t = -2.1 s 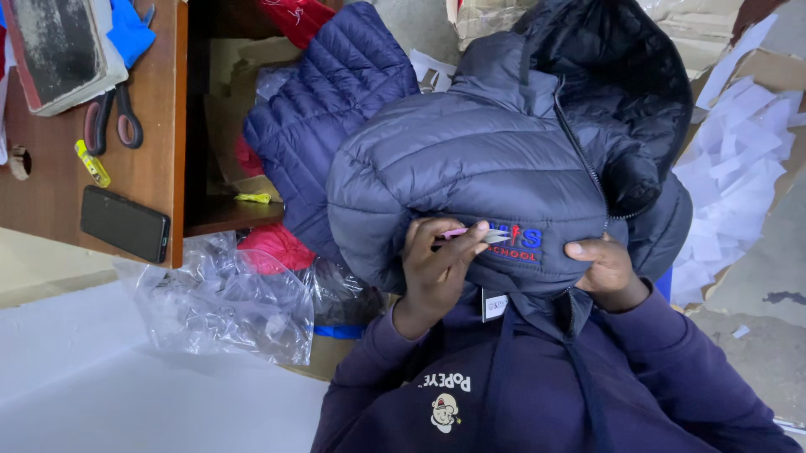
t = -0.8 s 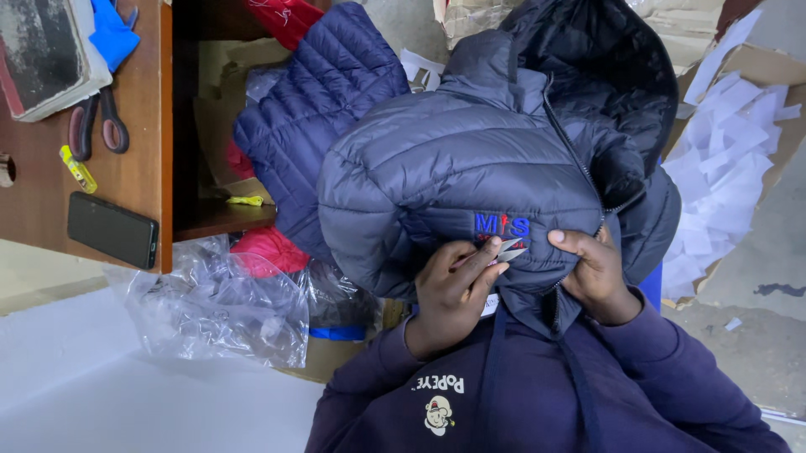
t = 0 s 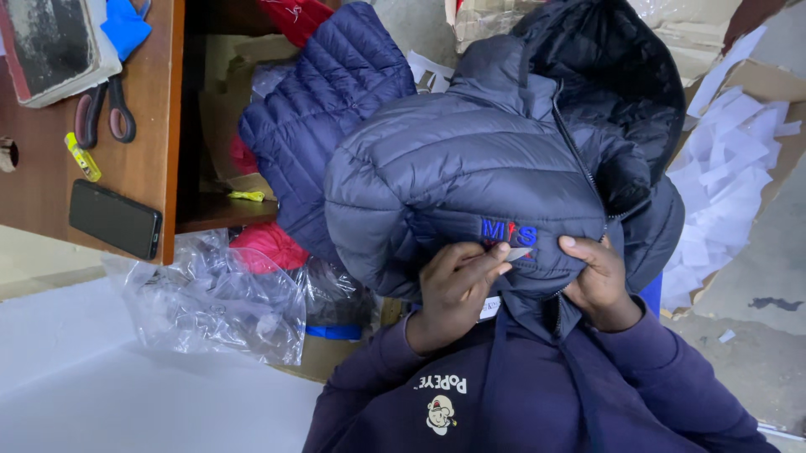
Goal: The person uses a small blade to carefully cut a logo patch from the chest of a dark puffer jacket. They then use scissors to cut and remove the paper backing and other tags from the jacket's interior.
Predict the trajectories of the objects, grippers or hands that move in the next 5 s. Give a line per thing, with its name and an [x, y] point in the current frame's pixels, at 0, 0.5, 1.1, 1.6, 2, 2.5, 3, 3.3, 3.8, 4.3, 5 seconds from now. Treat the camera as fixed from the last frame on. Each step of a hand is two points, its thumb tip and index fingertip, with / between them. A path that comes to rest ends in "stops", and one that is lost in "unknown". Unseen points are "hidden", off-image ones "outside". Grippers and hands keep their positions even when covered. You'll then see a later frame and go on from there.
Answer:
pink thread snips: [501, 257] [497, 254] [498, 254] [502, 259] [504, 261] [487, 253] [488, 284] [489, 287] [494, 278] [500, 270] [493, 277]
left hand: [506, 265]/[508, 247] [495, 260]/[495, 246] [497, 261]/[497, 247] [497, 268]/[502, 252] [501, 271]/[508, 253] [491, 258]/[488, 236] [500, 294]/[487, 267] [502, 294]/[490, 270] [509, 289]/[497, 262] [510, 280]/[501, 258] [503, 287]/[489, 262]
right hand: [563, 238]/[555, 211] [563, 244]/[554, 204] [565, 243]/[552, 205] [562, 239]/[555, 208] [560, 243]/[555, 211] [534, 269]/[531, 225] [530, 259]/[534, 240] [526, 253]/[535, 228] [527, 252]/[535, 231] [529, 244]/[535, 228] [536, 248]/[541, 226]

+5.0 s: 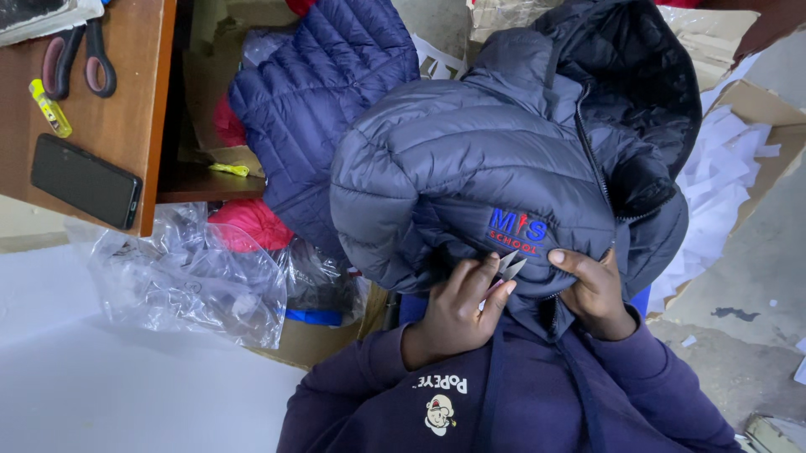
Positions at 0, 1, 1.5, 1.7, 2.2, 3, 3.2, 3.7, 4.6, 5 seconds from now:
pink thread snips: [502, 274] [488, 263] [498, 270] hidden hidden hidden [480, 248] [508, 261] [502, 264] [499, 276]
left hand: [512, 285]/[499, 259] [497, 276]/[484, 244] [509, 257]/[514, 253] [512, 254]/[515, 253] [520, 289]/[513, 292] [509, 250]/[514, 248] [498, 252]/[492, 236] [505, 269]/[518, 247] [508, 271]/[513, 243] [513, 283]/[508, 259]
right hand: [552, 248]/[560, 227] [554, 248]/[556, 210] [550, 256]/[555, 227] [549, 258]/[558, 236] [553, 255]/[563, 236] [552, 256]/[563, 242] [554, 256]/[565, 237] [558, 250]/[564, 237] [556, 259]/[553, 229] [560, 259]/[551, 220]

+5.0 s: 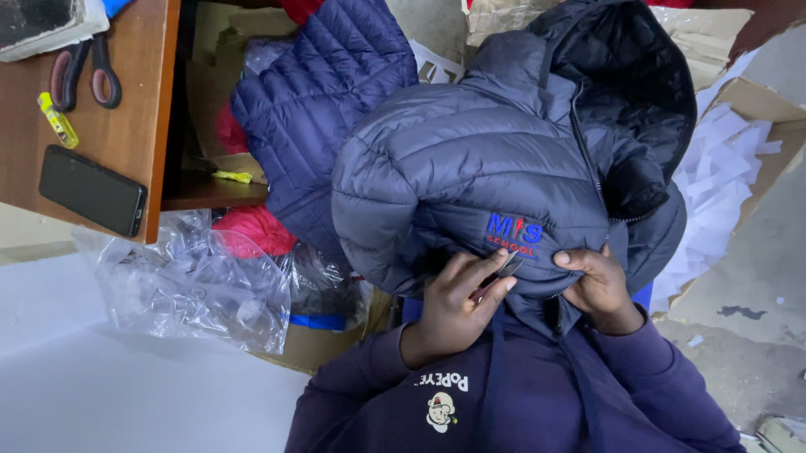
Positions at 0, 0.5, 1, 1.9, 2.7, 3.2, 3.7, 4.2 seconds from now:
pink thread snips: [497, 274] [498, 273] [503, 270] [503, 268] stops

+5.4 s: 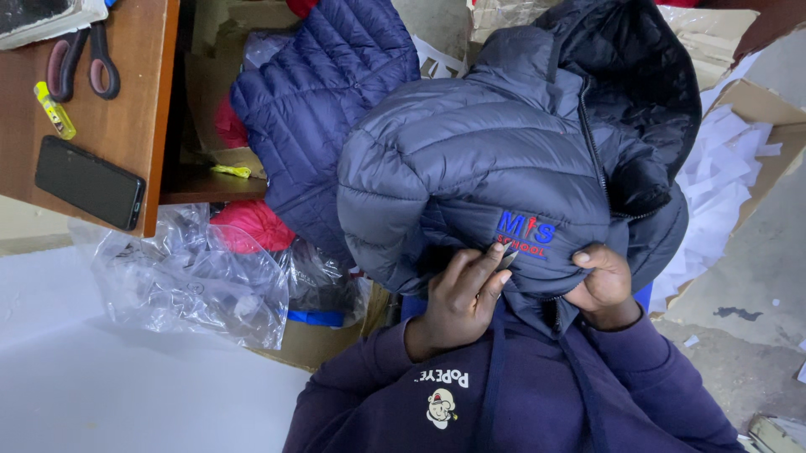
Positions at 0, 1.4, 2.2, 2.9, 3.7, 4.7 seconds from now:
left hand: [504, 272]/[502, 249] [505, 271]/[509, 254] [504, 277]/[504, 256] [509, 275]/[511, 253] [503, 274]/[508, 258] [510, 319]/[503, 256]
right hand: [576, 264]/[545, 214] [583, 267]/[550, 217] [593, 264]/[557, 218] [589, 264]/[552, 220] [590, 267]/[554, 217] [598, 264]/[555, 218]

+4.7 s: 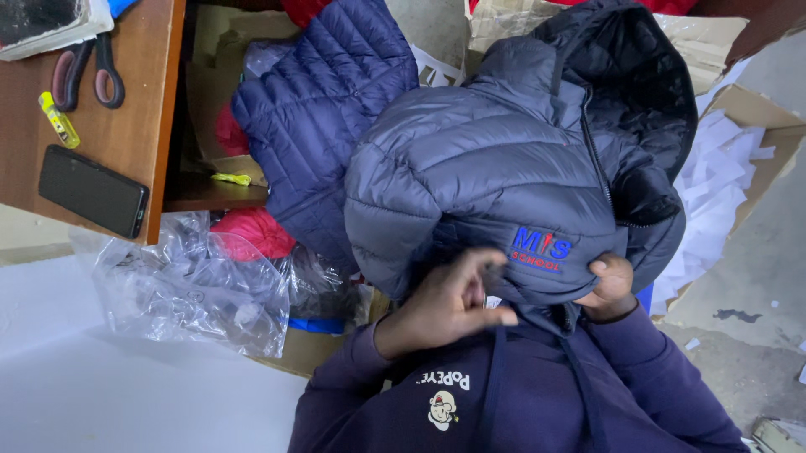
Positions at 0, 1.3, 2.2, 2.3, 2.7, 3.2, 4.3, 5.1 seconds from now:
left hand: [509, 320]/[501, 258] [468, 264]/[500, 249] [486, 263]/[497, 240] [487, 263]/[496, 240] [491, 262]/[499, 237] [490, 262]/[501, 244] [487, 254]/[496, 240] [491, 270]/[503, 249]

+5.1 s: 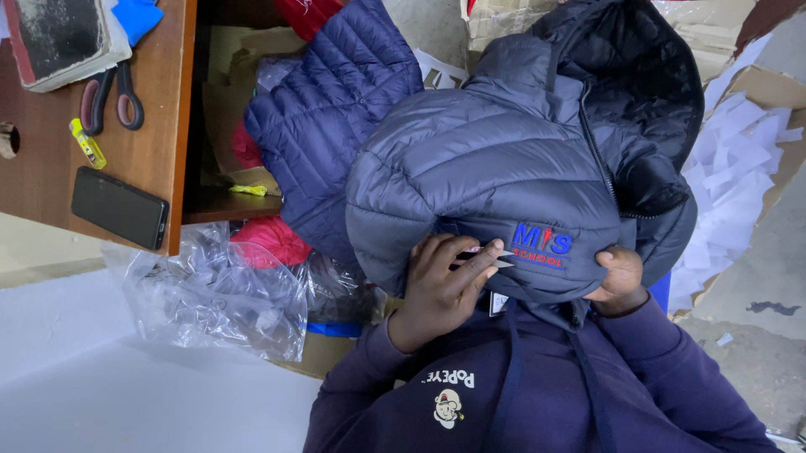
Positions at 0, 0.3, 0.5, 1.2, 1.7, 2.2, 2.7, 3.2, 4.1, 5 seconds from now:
pink thread snips: [486, 255] [486, 255] [486, 255] [485, 256] [489, 256] [488, 254] [489, 255] [506, 266] [509, 281] [517, 269]
left hand: [492, 269]/[501, 247] [491, 267]/[502, 246] [493, 268]/[502, 246] [487, 266]/[500, 246] [493, 266]/[504, 248] [488, 260]/[500, 250] [486, 259]/[502, 248] [507, 278]/[516, 255] [519, 289]/[512, 267] [522, 283]/[521, 265]

